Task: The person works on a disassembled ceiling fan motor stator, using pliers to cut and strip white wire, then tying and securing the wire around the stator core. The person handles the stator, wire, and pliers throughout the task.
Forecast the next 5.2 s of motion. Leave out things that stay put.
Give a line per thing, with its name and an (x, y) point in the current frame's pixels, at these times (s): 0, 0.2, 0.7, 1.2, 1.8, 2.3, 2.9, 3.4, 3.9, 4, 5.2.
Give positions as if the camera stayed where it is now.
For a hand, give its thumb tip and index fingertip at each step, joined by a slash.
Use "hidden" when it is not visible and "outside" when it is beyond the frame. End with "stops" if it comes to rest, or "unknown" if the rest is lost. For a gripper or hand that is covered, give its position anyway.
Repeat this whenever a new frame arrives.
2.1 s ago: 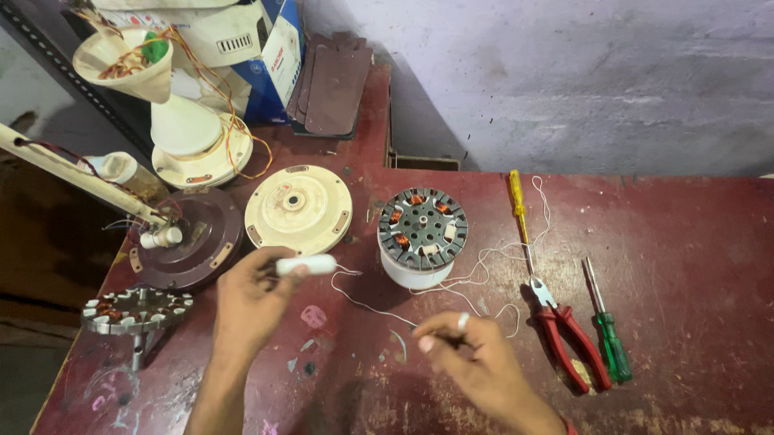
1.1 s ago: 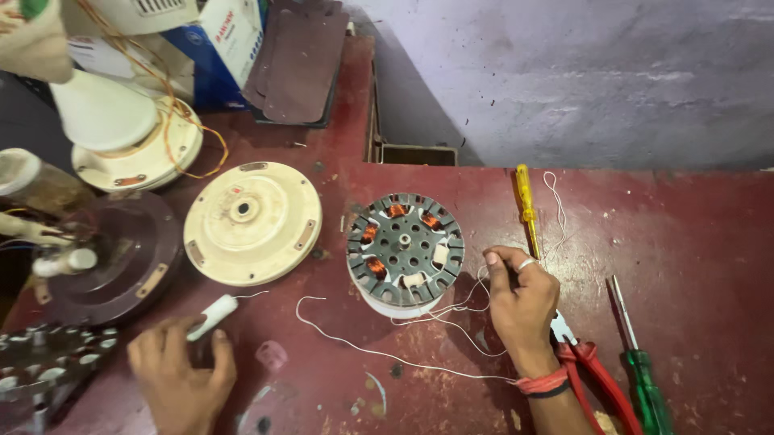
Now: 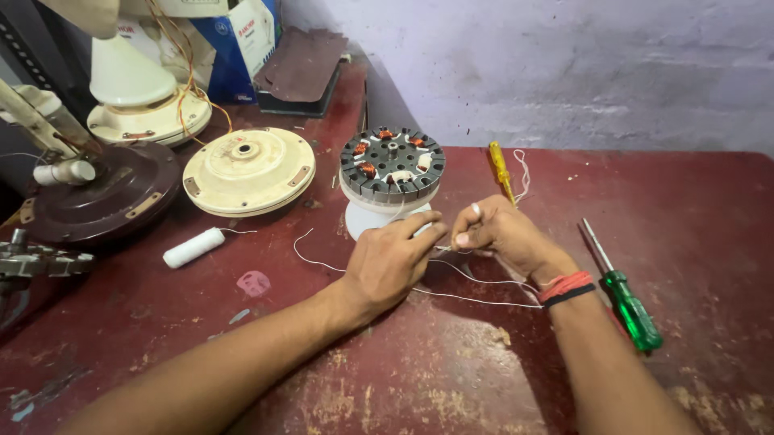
red-handled cutting pliers: (582, 308) (582, 308) (582, 308) (582, 308) (574, 300) (582, 274) (452, 301) (440, 285) (439, 280) (439, 278) (556, 252)
long white string: (466, 275) (466, 275) (463, 273) (464, 252) (452, 253) (447, 254) (469, 227) (473, 224) (478, 224) (477, 224) (460, 246)
left hand: (432, 248)/(442, 228) (427, 242)/(430, 233) (417, 233)/(416, 222) (395, 235)/(390, 224) (366, 301)/(374, 307) (362, 190)/(337, 206) (392, 224)/(395, 226) (390, 225)/(387, 231) (388, 222)/(387, 229) (387, 222)/(386, 230) (366, 242)/(362, 242)
right hand: (458, 242)/(456, 245) (450, 235)/(445, 241) (455, 216)/(448, 229) (539, 274)/(570, 257) (559, 305)/(599, 284) (562, 253)/(597, 249) (464, 293)/(442, 269) (448, 280)/(427, 259) (446, 276)/(431, 254) (444, 275)/(431, 251) (542, 207)/(563, 195)

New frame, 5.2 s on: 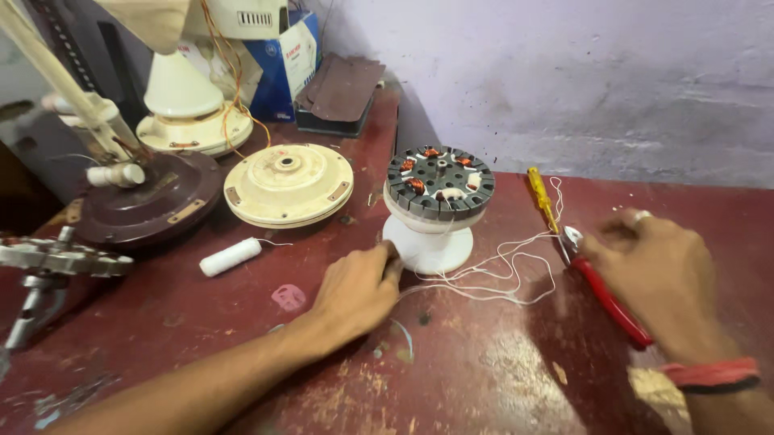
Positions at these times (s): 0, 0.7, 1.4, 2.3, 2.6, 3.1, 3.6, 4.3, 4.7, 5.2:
red-handled cutting pliers: (601, 285) (647, 318) stops
long white string: (496, 273) (486, 272) (454, 277) (504, 241) (487, 326) (452, 365) (463, 345) (464, 341) stops
left hand: (397, 263)/(392, 263) (401, 241)/(399, 235) (417, 270)/(409, 282) (131, 112)/(134, 105) (169, 115)/(174, 122) (406, 273)/(435, 236) (409, 299)/(449, 261) (418, 191)/(423, 173) (496, 189)/(501, 182) (452, 180)/(466, 167)
right hand: (582, 237)/(603, 226) (557, 211)/(547, 217) (492, 263)/(485, 265) (704, 205)/(676, 218) (504, 424)/outside (498, 275)/(495, 277) (520, 289)/(514, 294) (497, 221)/(495, 216) (511, 224)/(497, 210) (532, 213)/(527, 214)

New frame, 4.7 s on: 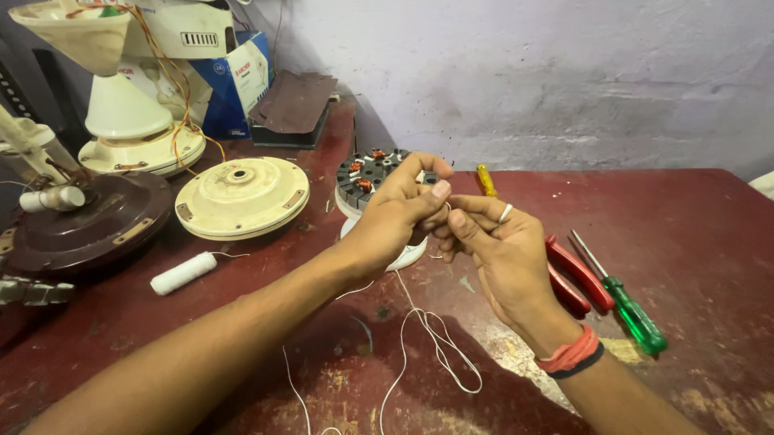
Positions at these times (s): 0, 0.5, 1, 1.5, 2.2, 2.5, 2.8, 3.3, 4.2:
left hand: (443, 184)/(448, 179) (400, 179)/(414, 167) (431, 204)/(426, 233) (451, 191)/(456, 205) (443, 203)/(423, 177) (443, 198)/(420, 162) (457, 203)/(464, 212) (445, 223)/(436, 230) (451, 230)/(438, 245)
right hand: (461, 216)/(448, 205) (480, 205)/(476, 207) (477, 207)/(474, 212) (457, 226)/(451, 230) (453, 229)/(443, 228) (463, 219)/(453, 221) (461, 219)/(450, 225) (460, 230)/(453, 242) (468, 226)/(456, 214)

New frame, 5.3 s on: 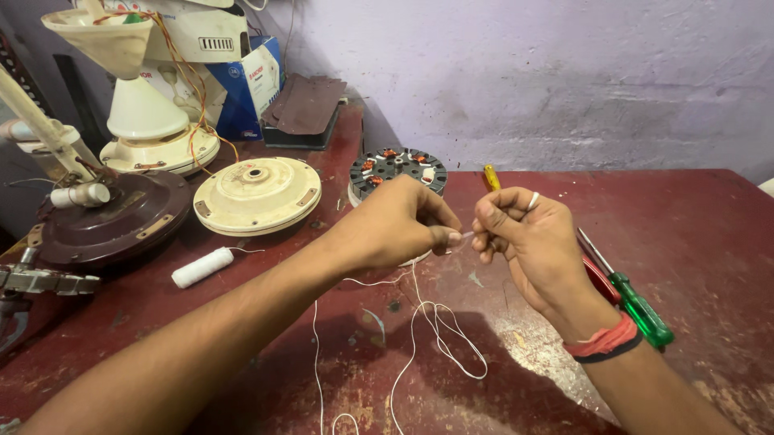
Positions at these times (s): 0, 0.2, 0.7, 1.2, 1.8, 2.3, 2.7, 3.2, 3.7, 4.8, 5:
long white string: (428, 321) (428, 321) (434, 323) (439, 325) (435, 322) (435, 321) (435, 320) (429, 316) (426, 315) (406, 317) (406, 317)
left hand: (458, 237)/(456, 237) (444, 228)/(448, 224) (439, 246)/(449, 238) (468, 247)/(474, 238) (458, 232)/(469, 253) (462, 247)/(465, 259) (468, 241)/(468, 255) (442, 198)/(446, 211) (452, 210)/(457, 220) (454, 214)/(462, 224) (456, 218)/(460, 228)
right hand: (487, 208)/(482, 211) (490, 201)/(487, 202) (497, 205)/(493, 203) (491, 212)/(487, 212) (491, 211)/(488, 212) (490, 212)/(487, 214) (487, 213)/(482, 216) (470, 220)/(467, 194) (475, 220)/(484, 184) (479, 215)/(476, 212) (483, 212)/(479, 210)

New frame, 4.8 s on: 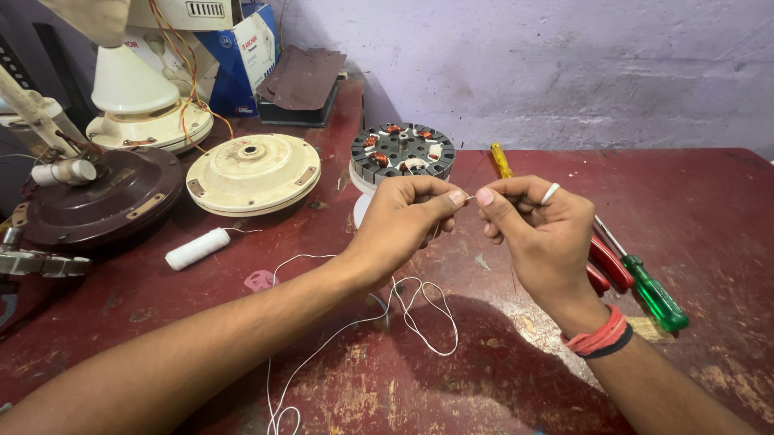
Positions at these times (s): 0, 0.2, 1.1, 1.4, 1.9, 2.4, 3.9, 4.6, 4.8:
left hand: (460, 194)/(467, 205) (462, 198)/(466, 209) (459, 194)/(464, 204) (455, 196)/(460, 202) (459, 199)/(463, 205) (462, 195)/(459, 209) (451, 210)/(456, 209) (455, 227)/(465, 209) (456, 228)/(460, 215)
right hand: (486, 195)/(482, 192) (490, 192)/(486, 190) (487, 199)/(484, 187) (480, 205)/(480, 172) (481, 201)/(474, 190) (474, 197)/(471, 195) (463, 219)/(459, 215) (472, 210)/(469, 226) (469, 212)/(468, 230)

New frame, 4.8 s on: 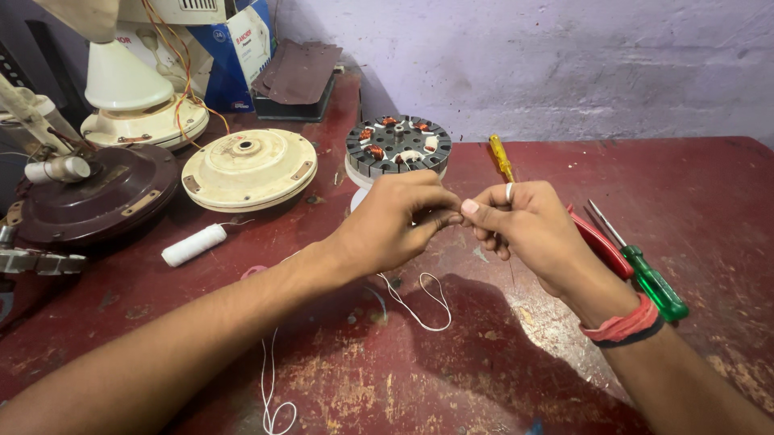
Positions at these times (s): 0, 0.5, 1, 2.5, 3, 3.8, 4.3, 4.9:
left hand: (454, 221)/(458, 207) (455, 194)/(452, 203) (455, 191)/(453, 198) (449, 194)/(452, 185) (452, 203)/(456, 192) stops
right hand: (468, 204)/(466, 223) (474, 198)/(468, 188) (463, 199)/(459, 196) (464, 207)/(459, 206) stops

